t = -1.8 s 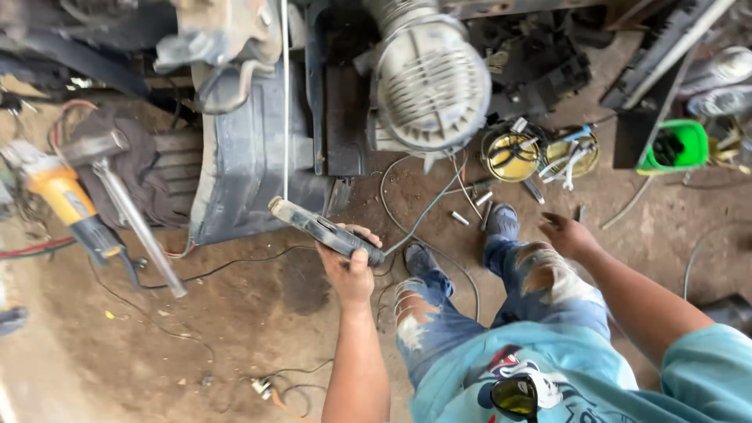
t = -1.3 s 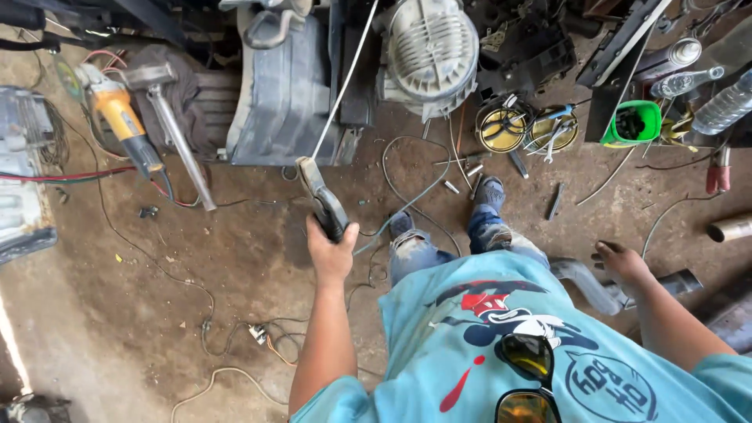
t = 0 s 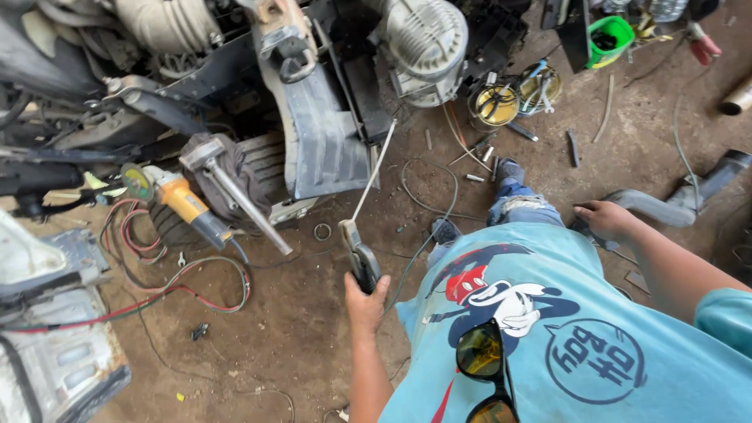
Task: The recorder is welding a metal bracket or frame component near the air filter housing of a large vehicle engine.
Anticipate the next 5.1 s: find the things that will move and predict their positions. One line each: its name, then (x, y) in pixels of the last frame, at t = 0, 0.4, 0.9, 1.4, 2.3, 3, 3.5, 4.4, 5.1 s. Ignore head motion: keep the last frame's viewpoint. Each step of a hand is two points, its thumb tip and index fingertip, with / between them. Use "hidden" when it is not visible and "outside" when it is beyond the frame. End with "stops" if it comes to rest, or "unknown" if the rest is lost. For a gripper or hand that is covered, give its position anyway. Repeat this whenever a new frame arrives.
welding electrode holder with rod: (360, 256) (367, 261) (368, 262) (367, 266) (372, 263) (380, 258) (388, 253) (385, 263) (414, 248)
left hand: (387, 277)/(364, 276) (395, 278)/(374, 280) (397, 278)/(375, 282) (395, 280)/(374, 284) (398, 279)/(379, 281) (409, 277)/(386, 272) (414, 274)/(387, 276) (413, 260)/(401, 282) (445, 249)/(426, 275)
right hand: (579, 211)/(581, 209) (576, 211)/(584, 201) (577, 195)/(581, 195) (571, 178)/(575, 174) (568, 176)/(568, 178) (568, 178)/(572, 178) (571, 187)/(575, 184) (587, 111)/(586, 118) (575, 117)/(571, 124)

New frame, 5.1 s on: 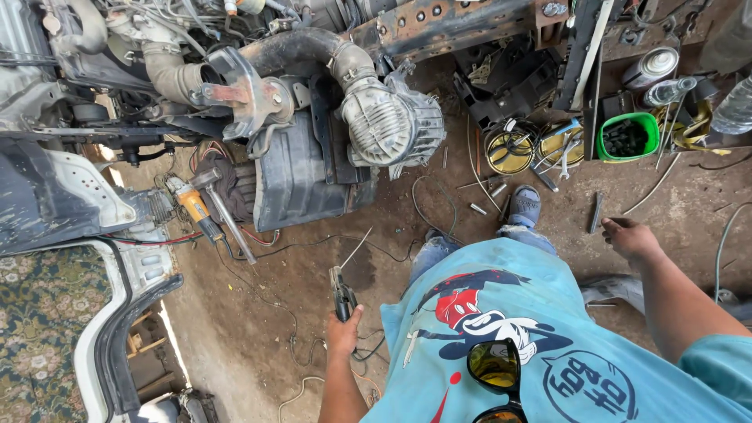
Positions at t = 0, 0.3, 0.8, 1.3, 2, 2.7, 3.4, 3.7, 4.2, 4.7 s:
welding electrode holder with rod: (342, 294) (347, 298) (346, 292) (361, 290) (250, 218) (258, 117) (219, 162) (233, 164) (254, 120) (330, 34)
left hand: (362, 307)/(345, 317) (366, 311)/(350, 320) (365, 307)/(346, 315) (375, 318)/(355, 309) (282, 256)/(266, 221) (267, 148)/(245, 122) (209, 168)/(215, 169) (210, 165)/(221, 164) (235, 146)/(223, 128) (316, 65)/(308, 4)
right hand: (603, 220)/(603, 223) (598, 219)/(598, 224) (594, 223)/(596, 229) (590, 225)/(592, 231) (461, 178)/(481, 167) (404, 142)/(439, 114) (397, 142)/(432, 112) (401, 137)/(430, 114) (405, 129)/(428, 115) (406, 123)/(427, 112)

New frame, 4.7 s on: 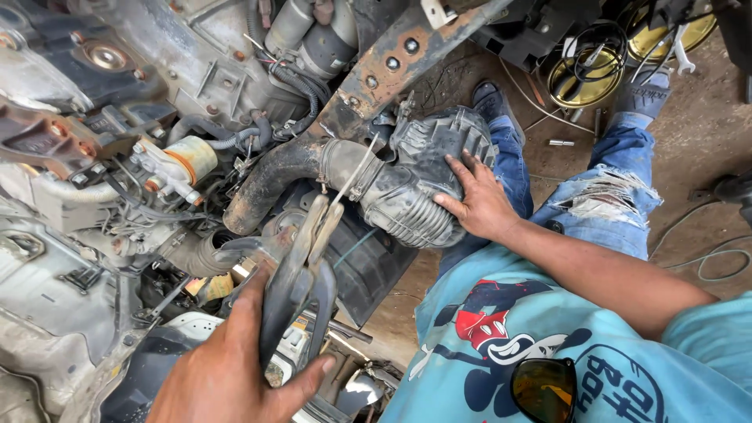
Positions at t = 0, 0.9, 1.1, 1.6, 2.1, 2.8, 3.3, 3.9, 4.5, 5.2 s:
welding electrode holder with rod: (301, 280) (414, 181) (432, 180) (437, 184) (433, 191) (403, 194) (436, 186) (454, 190) (463, 198) (462, 190)
left hand: (318, 363)/(253, 264) (424, 251)/(353, 134) (438, 256)/(370, 133) (440, 261)/(378, 138) (435, 265)/(374, 143) (408, 301)/(328, 172) (432, 274)/(374, 153) (449, 266)/(410, 145) (457, 272)/(417, 152) (453, 272)/(411, 147)

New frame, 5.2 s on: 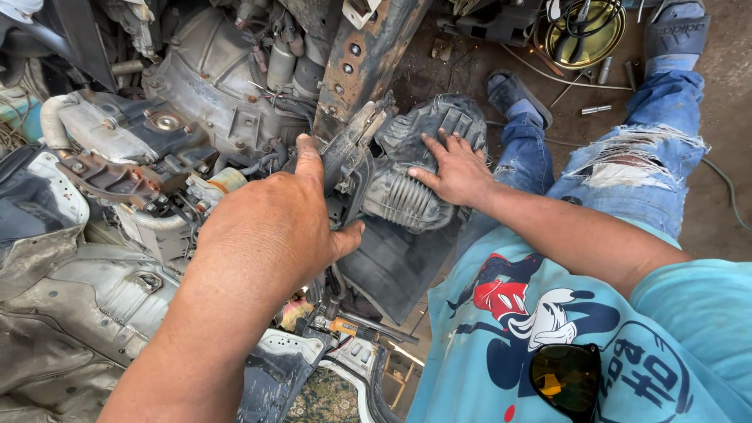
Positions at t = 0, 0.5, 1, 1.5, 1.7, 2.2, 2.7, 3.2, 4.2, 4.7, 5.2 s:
welding electrode holder with rod: (348, 162) (351, 165) (357, 166) (354, 163) (352, 161) (350, 166) (353, 166) (361, 162) (349, 175) stops
left hand: (357, 236)/(292, 137) (359, 232)/(295, 136) (364, 232)/(304, 140) (362, 236)/(302, 135) (359, 232)/(297, 137) (357, 230)/(295, 138) (362, 230)/(299, 137) (368, 244)/(301, 143) (359, 239)/(292, 145) (364, 249)/(298, 156) (367, 247)/(296, 153)

